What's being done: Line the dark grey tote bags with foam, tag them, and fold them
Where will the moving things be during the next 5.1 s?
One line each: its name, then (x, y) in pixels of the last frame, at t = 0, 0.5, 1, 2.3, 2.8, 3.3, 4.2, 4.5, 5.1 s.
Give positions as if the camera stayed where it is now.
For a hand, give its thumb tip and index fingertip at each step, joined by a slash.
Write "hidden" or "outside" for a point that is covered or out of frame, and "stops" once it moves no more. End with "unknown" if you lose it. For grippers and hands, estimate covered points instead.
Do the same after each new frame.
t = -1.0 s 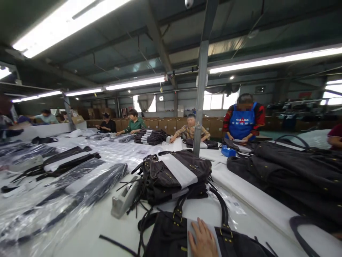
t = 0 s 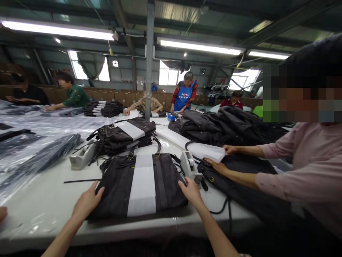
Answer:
dark grey tote bag with white foam band: (142, 184) (141, 190) (139, 184) (138, 179) (139, 176) (137, 180) (137, 180) (135, 181) (134, 182)
left hand: (103, 187)/(99, 182) (153, 165)/(151, 161) (173, 172)/(171, 174) (169, 168)/(167, 162) (167, 160)/(165, 155) (172, 163)/(170, 158) (173, 166)/(170, 160) stops

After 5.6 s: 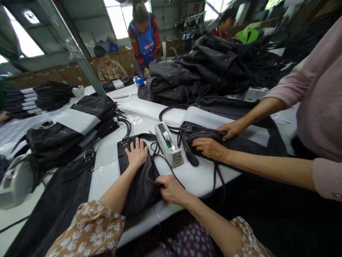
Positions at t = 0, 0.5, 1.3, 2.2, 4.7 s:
dark grey tote bag with white foam band: (104, 180) (101, 185) stops
left hand: (147, 147)/(142, 140) (146, 146)/(141, 139) (146, 146)/(141, 139) (144, 145)/(140, 138) (40, 221)/(33, 214)
right hand: (162, 188)/(157, 191) (160, 188)/(157, 193) (158, 189)/(151, 187) (140, 182)/(139, 165) (144, 175)/(143, 161)

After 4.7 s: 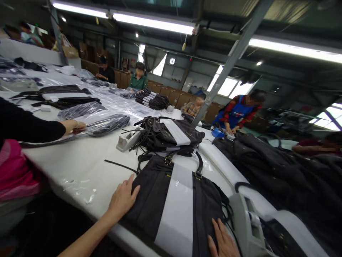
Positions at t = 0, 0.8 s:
dark grey tote bag with white foam band: (177, 206) (178, 213)
left hand: (137, 185)/(132, 174) (135, 194)/(134, 201)

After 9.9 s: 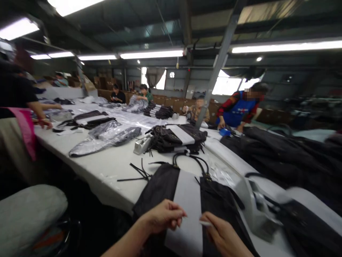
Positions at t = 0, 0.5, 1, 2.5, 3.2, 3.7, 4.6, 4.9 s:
dark grey tote bag with white foam band: (187, 207) (187, 207) (187, 207) (187, 198) (186, 196) (184, 195) (181, 191) (180, 187)
white hang tag with string: (205, 223) (206, 229) (198, 253) (188, 218) (188, 219) (188, 196) (184, 188) (179, 181)
left hand: (185, 214)/(186, 219) (189, 226)/(185, 234) (182, 208)/(180, 215) (175, 171)/(178, 165) (180, 165)/(180, 167) (176, 161)/(177, 165) (173, 163)/(176, 162) (171, 157)/(171, 157)
right hand: (201, 220)/(202, 233) (208, 227)/(204, 235) (182, 209)/(179, 214) (182, 191)/(181, 196) (181, 192)/(181, 196) (180, 168)/(181, 173) (175, 161)/(175, 166) (176, 161)/(175, 161)

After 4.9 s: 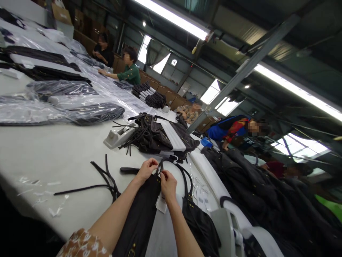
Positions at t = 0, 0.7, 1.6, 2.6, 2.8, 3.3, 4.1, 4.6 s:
dark grey tote bag with white foam band: (163, 223) (170, 215) (165, 222) (166, 221) (165, 221) (168, 223) (167, 220) (167, 220)
white hang tag with string: (161, 203) (159, 208) (161, 199) (160, 196) (160, 195) (155, 187) (157, 172) (159, 179)
left hand: (157, 166)/(158, 165) (159, 174)/(159, 175) (161, 171)/(159, 174) (162, 167)/(159, 170) (160, 165)/(158, 169) (162, 168)/(158, 172) (157, 166)/(151, 164) (160, 169)/(156, 159)

